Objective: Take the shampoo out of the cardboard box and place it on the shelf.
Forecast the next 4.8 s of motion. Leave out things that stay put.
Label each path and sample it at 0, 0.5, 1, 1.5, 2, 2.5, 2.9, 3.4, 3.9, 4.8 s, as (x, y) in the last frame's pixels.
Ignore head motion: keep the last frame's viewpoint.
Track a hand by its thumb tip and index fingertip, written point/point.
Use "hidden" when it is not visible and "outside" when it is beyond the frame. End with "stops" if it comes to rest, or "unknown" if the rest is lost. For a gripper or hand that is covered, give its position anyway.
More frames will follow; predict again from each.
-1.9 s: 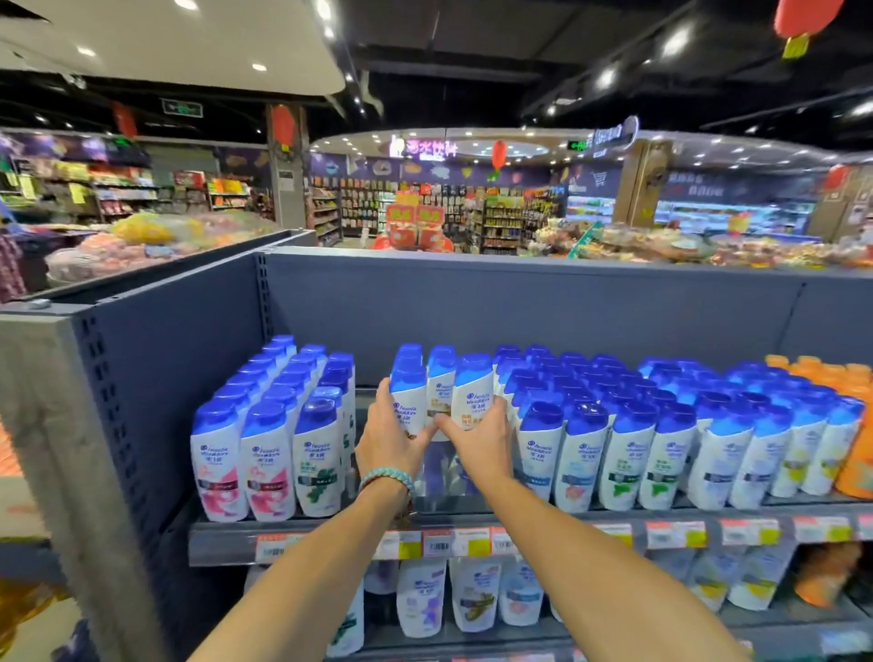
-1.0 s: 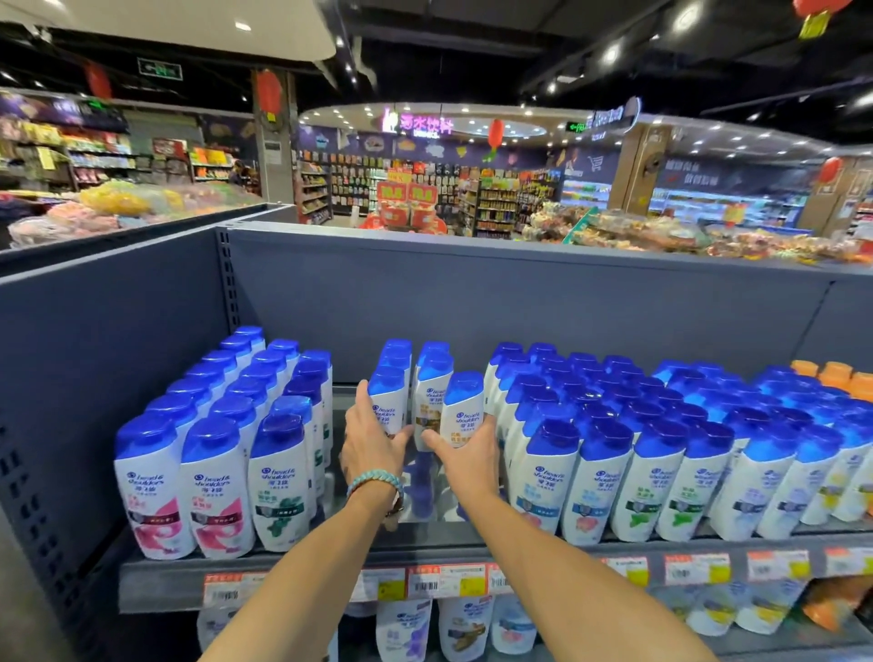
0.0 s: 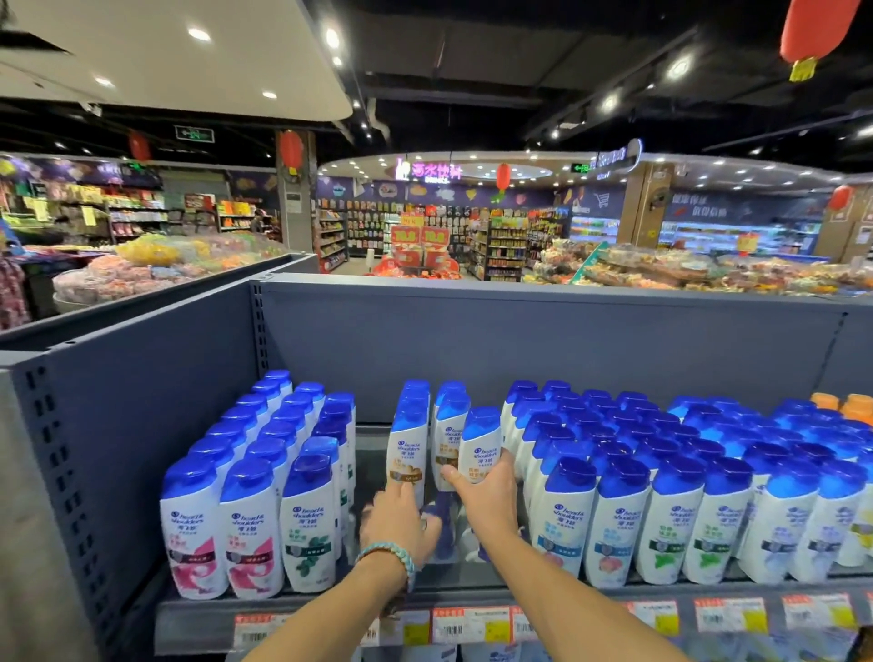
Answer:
white shampoo bottle with blue cap: (479, 452) (470, 450) (459, 451) (457, 450) (454, 455) stops
left hand: (435, 510)/(412, 492) (438, 532)/(427, 515) (436, 530)/(427, 523) (435, 529)/(424, 520) (430, 536)/(419, 499) (412, 573)/(395, 501) outside outside outside outside
right hand: (444, 467)/(482, 452) (438, 467)/(477, 450) (426, 464)/(465, 451) (423, 466)/(464, 450) (434, 489)/(482, 450) (418, 569)/(461, 502) outside outside outside outside

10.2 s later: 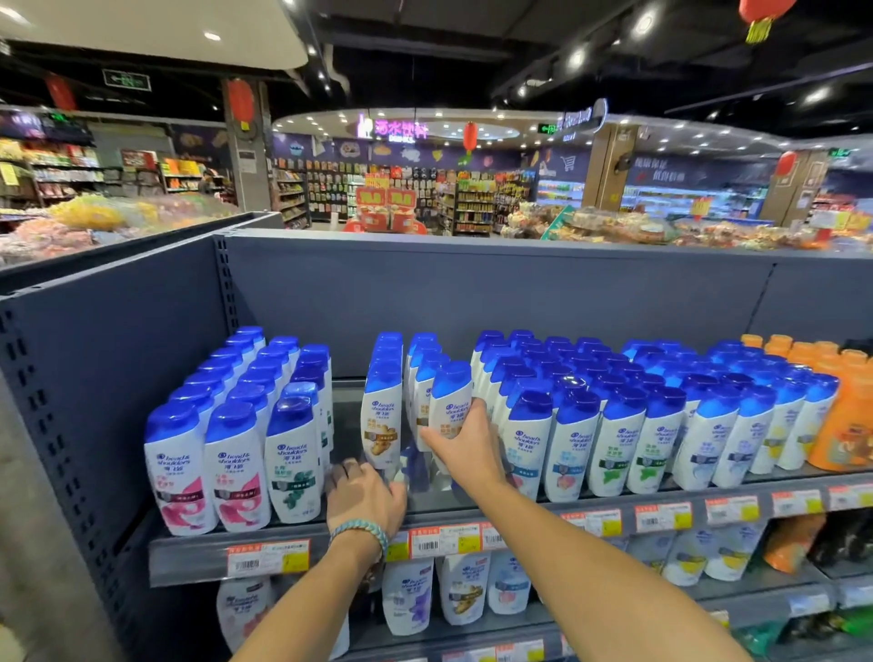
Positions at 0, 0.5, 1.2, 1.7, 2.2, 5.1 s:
left hand: (392, 475)/(362, 474) (390, 475)/(365, 473) (389, 475)/(364, 471) (389, 477)/(362, 473) (312, 641)/(299, 579) outside
right hand: (426, 427)/(460, 409) (412, 423)/(453, 403) (409, 421)/(449, 404) (411, 416)/(467, 385) (352, 579)/(380, 516) outside

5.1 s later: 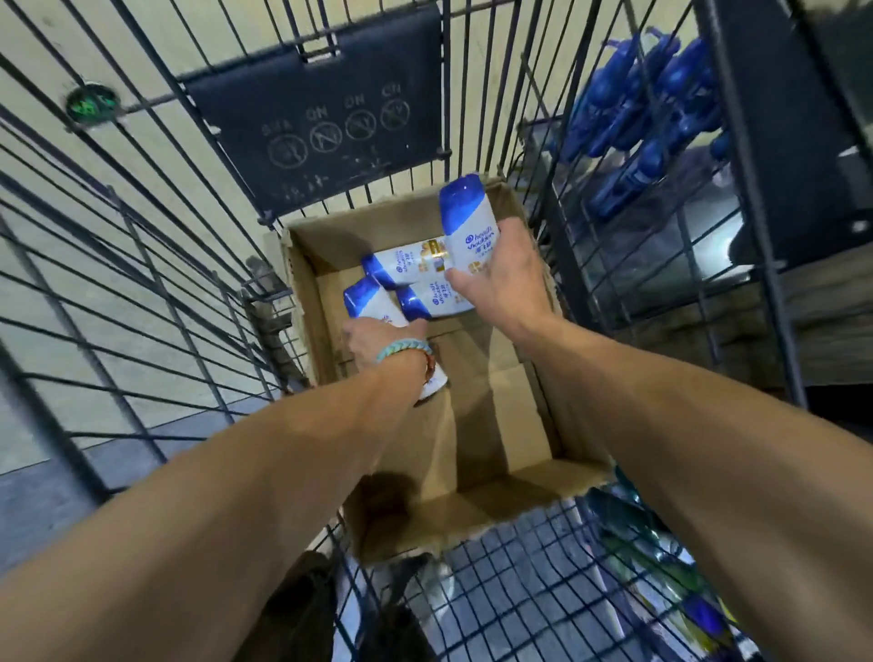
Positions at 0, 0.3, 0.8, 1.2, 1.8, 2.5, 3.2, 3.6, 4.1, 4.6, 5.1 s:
white shampoo bottle with blue cap: (391, 332) (381, 204) hidden hidden hidden hidden hidden hidden hidden hidden hidden
white shampoo bottle with blue cap: (472, 235) (528, 154) hidden hidden hidden hidden hidden hidden hidden hidden hidden
left hand: (419, 318)/(363, 325) (421, 243)/(371, 180) unknown
right hand: (447, 271)/(488, 239) (463, 199)/(557, 164) unknown

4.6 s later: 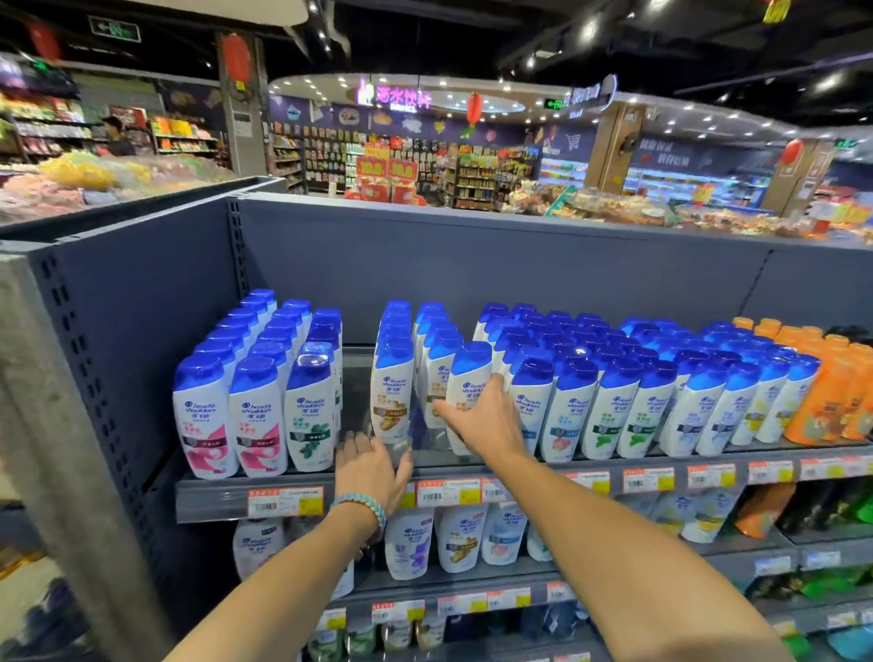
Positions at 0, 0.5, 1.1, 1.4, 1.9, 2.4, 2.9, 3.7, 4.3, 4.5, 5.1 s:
white shampoo bottle with blue cap: (467, 393) (448, 390) stops
left hand: (404, 449)/(371, 444) (401, 449)/(377, 445) (399, 451)/(376, 442) (398, 452)/(376, 444) (400, 449)/(377, 445) (416, 454)/(392, 397) (293, 532)/(270, 458) outside outside outside outside
right hand: (433, 399)/(480, 383) (417, 399)/(461, 379) (420, 394)/(466, 375) (416, 396)/(461, 383) (421, 390)/(475, 366) (431, 449)/(436, 399) (358, 530)/(363, 464) outside outside outside outside

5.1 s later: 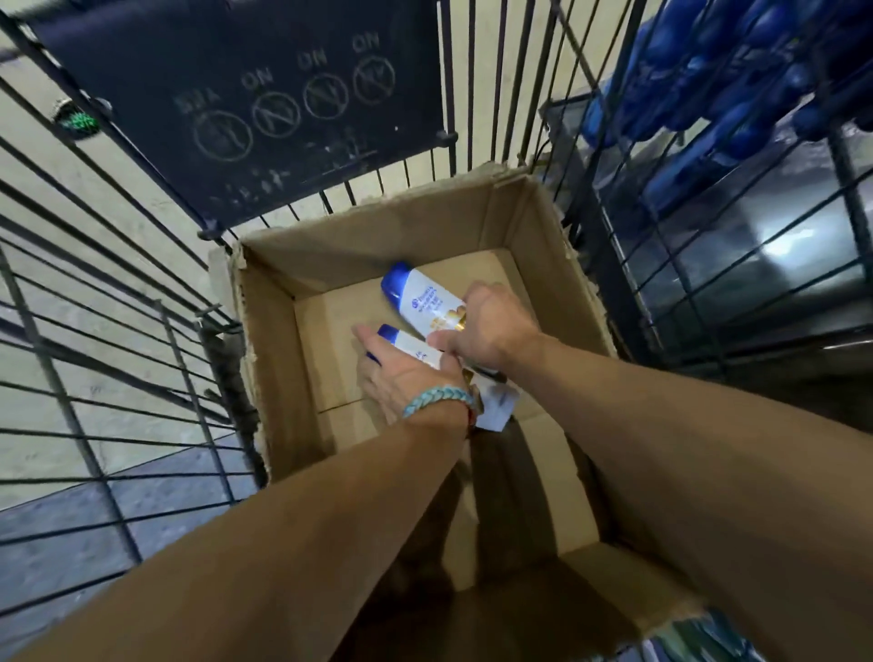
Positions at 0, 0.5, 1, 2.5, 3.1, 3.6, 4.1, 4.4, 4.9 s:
white shampoo bottle with blue cap: (439, 371) (384, 350) (387, 254) hidden hidden hidden hidden hidden hidden
white shampoo bottle with blue cap: (434, 308) (458, 300) (484, 226) hidden hidden hidden hidden hidden hidden
left hand: (441, 339)/(354, 323) (412, 363)/(384, 295) (428, 288)/(341, 170) unknown
right hand: (427, 337)/(468, 303) (443, 345)/(492, 293) (431, 294)/(507, 250) unknown

